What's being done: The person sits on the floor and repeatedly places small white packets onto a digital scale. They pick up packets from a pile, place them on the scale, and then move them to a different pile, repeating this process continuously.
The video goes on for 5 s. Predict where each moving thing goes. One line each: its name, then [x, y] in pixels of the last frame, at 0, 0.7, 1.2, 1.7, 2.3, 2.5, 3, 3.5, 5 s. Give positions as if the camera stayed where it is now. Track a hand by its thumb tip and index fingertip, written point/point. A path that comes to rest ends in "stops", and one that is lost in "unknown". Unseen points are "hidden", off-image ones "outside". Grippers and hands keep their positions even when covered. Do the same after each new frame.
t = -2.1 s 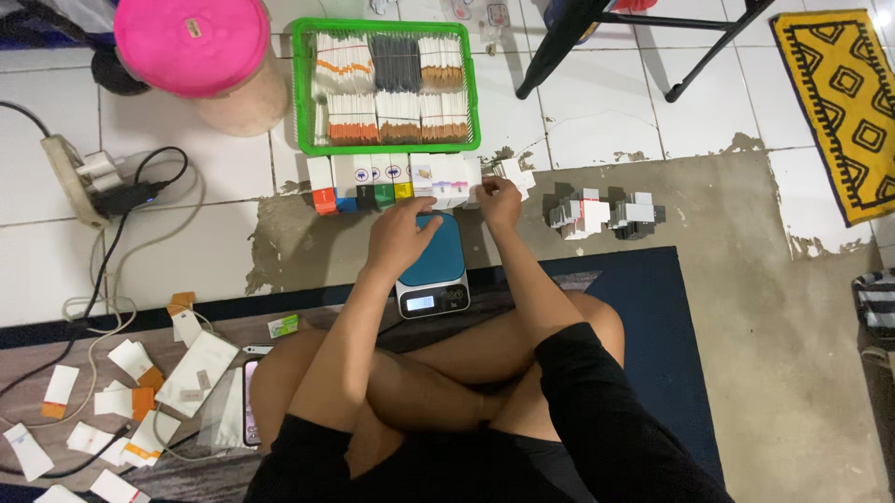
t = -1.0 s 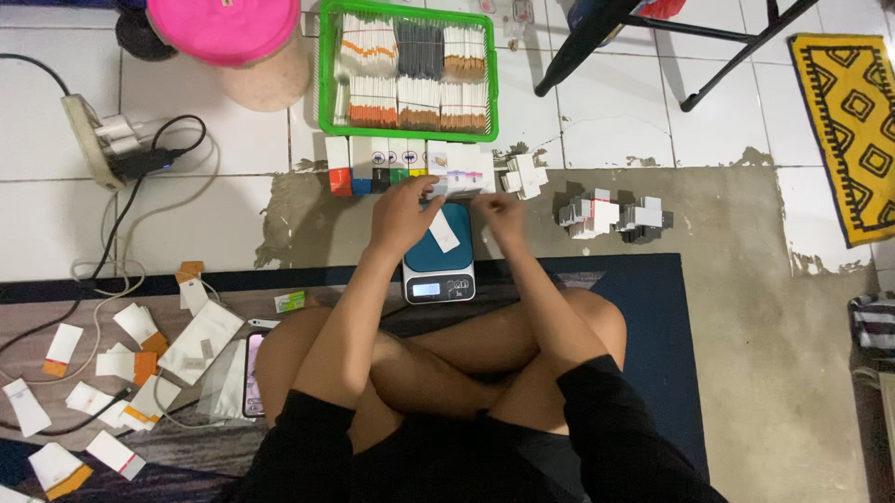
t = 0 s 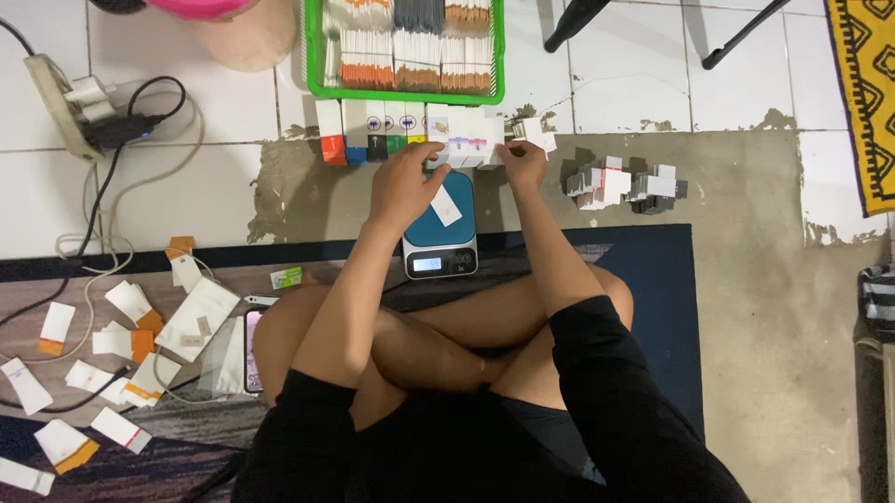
small white packet: [495, 154] [450, 201] [445, 207] stops
left hand: [444, 164]/[440, 148] [440, 163]/[436, 147] [447, 170]/[438, 169] [445, 169]/[439, 169] [447, 169]/[441, 170] [446, 169]/[441, 169] [447, 169]/[441, 170] [448, 169]/[440, 171] [443, 185]/[435, 182]
right hand: [500, 148]/[507, 147] [452, 199]/[458, 189] [497, 148]/[506, 149] [496, 150]/[504, 150] [497, 147]/[503, 150] [498, 147]/[505, 148] [505, 143]/[507, 143] [508, 151]/[504, 157] [420, 231]/[437, 192]

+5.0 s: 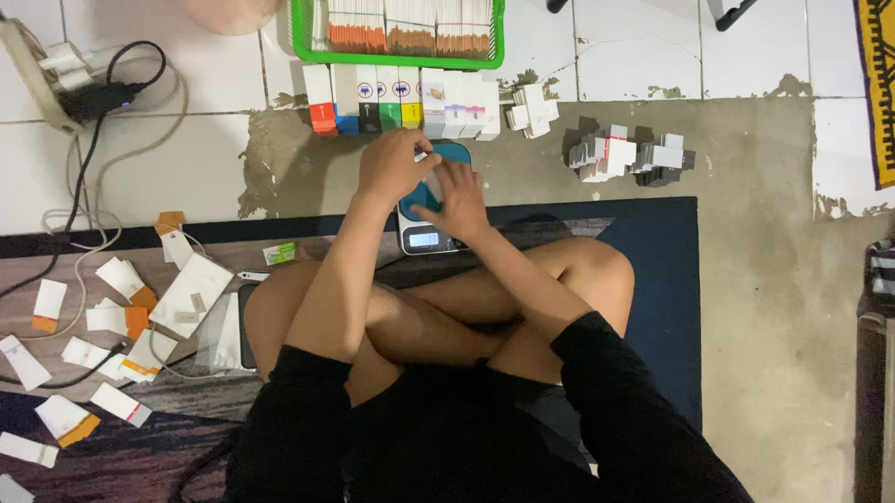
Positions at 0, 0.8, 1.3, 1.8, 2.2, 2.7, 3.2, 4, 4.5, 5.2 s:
small white packet: [435, 186] [439, 198] [440, 196] [448, 174] [442, 170] [486, 126] [537, 101] stops
left hand: [435, 157]/[427, 153] [422, 198]/[424, 185] [415, 193]/[415, 190] [449, 176]/[422, 178] [439, 163]/[428, 170] [465, 154]/[445, 135] [463, 137]/[452, 117] [459, 138]/[455, 124] [460, 138]/[455, 126] [444, 121]/[442, 108]
right hand: [413, 205]/[430, 164] [445, 198]/[442, 192] [449, 198]/[446, 189] [462, 180]/[460, 176] [447, 171]/[451, 161] [510, 126]/[508, 122] [557, 97]/[561, 93] [499, 119]/[501, 113] stops

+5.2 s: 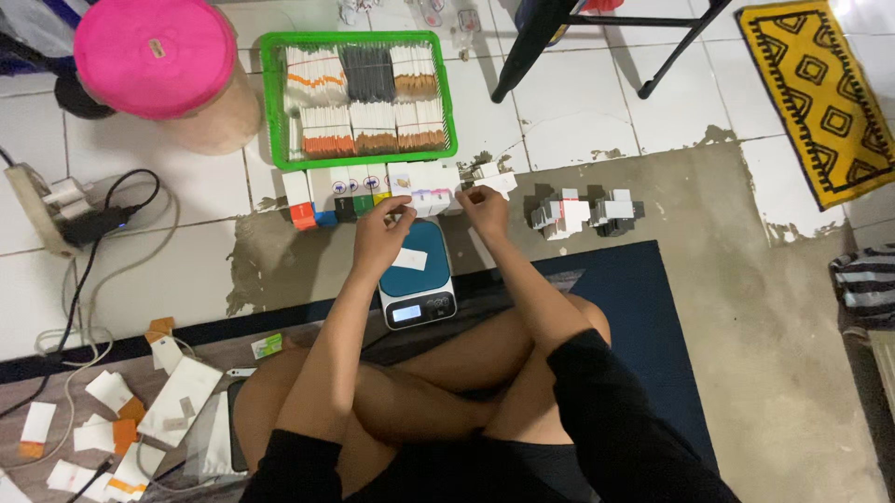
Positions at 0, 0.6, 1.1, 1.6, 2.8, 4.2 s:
right hand: [459, 195]/[466, 196] [460, 195]/[463, 192] [419, 246]/[420, 241] [467, 190]/[471, 189] [479, 186]/[481, 186] [454, 193]/[467, 190]

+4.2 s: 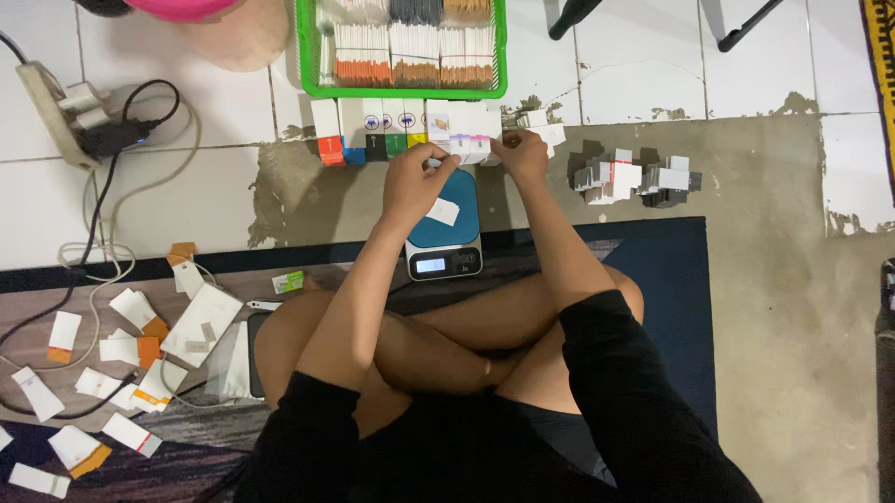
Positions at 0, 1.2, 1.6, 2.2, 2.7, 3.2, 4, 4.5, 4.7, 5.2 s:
bunch of white packets: hidden [500, 141] [498, 142] [487, 161] [474, 164] [473, 162] [479, 167] stops
left hand: [456, 157]/[452, 165] [456, 159]/[452, 165] [456, 159]/[452, 167] [488, 175]/[472, 167] [474, 171]/[463, 170] [476, 172]/[470, 174] stops
right hand: [492, 143]/[506, 141] [497, 144]/[509, 136] [498, 143]/[505, 142] [488, 169]/[490, 182] [474, 171]/[475, 184] [476, 174]/[473, 179] [485, 169]/[476, 176] stops

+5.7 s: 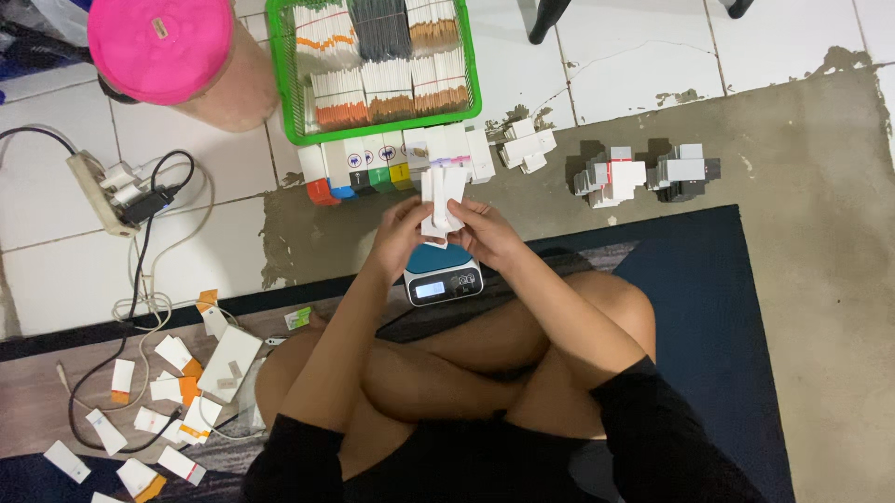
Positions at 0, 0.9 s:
bunch of white packets: [443, 200] [387, 178]
left hand: [434, 202]/[439, 209] [392, 182]/[394, 186]

